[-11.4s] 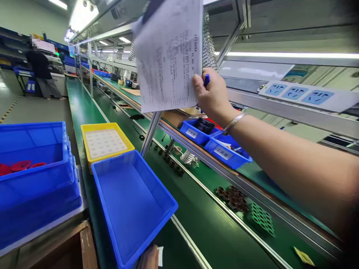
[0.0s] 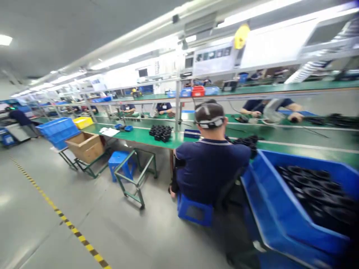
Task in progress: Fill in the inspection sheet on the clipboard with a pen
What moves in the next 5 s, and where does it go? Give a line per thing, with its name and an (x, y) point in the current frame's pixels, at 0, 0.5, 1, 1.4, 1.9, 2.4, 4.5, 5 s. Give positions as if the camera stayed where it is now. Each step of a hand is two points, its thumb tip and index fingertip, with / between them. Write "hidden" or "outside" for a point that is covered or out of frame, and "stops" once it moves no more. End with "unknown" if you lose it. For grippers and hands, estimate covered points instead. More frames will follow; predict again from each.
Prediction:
blue and black pen: hidden hidden (85, 168) (80, 143) (95, 132) (113, 132) hidden hidden

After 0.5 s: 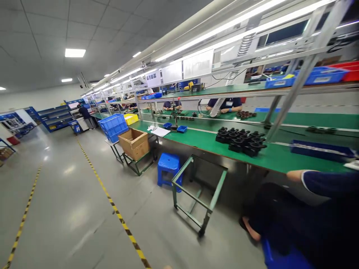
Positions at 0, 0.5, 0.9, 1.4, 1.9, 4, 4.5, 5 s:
blue and black pen: hidden (153, 181) (141, 145) (152, 134) (168, 135) hidden hidden (168, 133)

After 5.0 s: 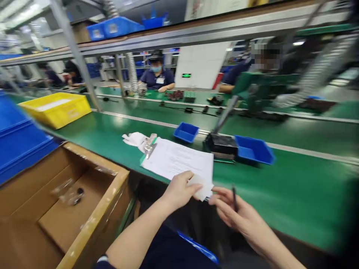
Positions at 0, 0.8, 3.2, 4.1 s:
green clipboard with inspection sheets: (179, 164) (178, 167) (223, 196) (224, 196)
blue and black pen: (235, 202) (277, 197) (298, 203) (309, 203)
small white card: hidden (281, 193) (291, 192) (298, 192)
pair of white work gloves: (136, 140) (136, 140) (145, 142) (153, 141)
right hand: (215, 199)/(211, 192) (260, 192)/(252, 197) (282, 199)/(283, 209) (291, 198)/(287, 205)

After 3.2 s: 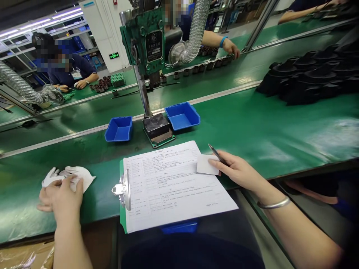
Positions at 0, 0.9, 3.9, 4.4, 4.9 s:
blue and black pen: (219, 156) (225, 150) (230, 147) stops
small white card: (207, 165) (212, 160) (217, 154) stops
left hand: (79, 176)/(73, 177) (176, 220)/(178, 196) (173, 208)/(178, 214) (181, 213)/(173, 185) (181, 212)/(174, 184)
right hand: (209, 161)/(213, 166) (214, 155)/(215, 159) (219, 149)/(220, 152) stops

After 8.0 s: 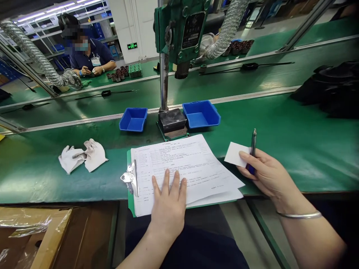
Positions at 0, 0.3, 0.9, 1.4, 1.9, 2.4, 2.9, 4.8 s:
green clipboard with inspection sheets: (178, 174) (179, 174) (180, 174) (179, 175) (179, 177) (175, 178) (175, 178) (172, 179)
blue and black pen: (253, 151) (252, 151) (252, 150) (251, 151) (252, 151) (252, 150) (253, 151) (200, 167)
small white card: (237, 155) (238, 155) (238, 154) (238, 155) (238, 154) (239, 155) (239, 154) (192, 175)
left hand: (180, 198)/(186, 180) (180, 198)/(186, 181) (182, 198)/(187, 181) (175, 195)/(186, 181) (179, 197)/(187, 181) (180, 197)/(188, 182) (174, 196)/(184, 181) (92, 216)/(82, 213)
right hand: (238, 152)/(242, 159) (238, 152)/(241, 159) (238, 152)/(240, 158) (239, 150)/(240, 159) (239, 150)/(242, 159) (241, 150)/(243, 159) (242, 151)/(244, 159) (197, 170)/(207, 179)

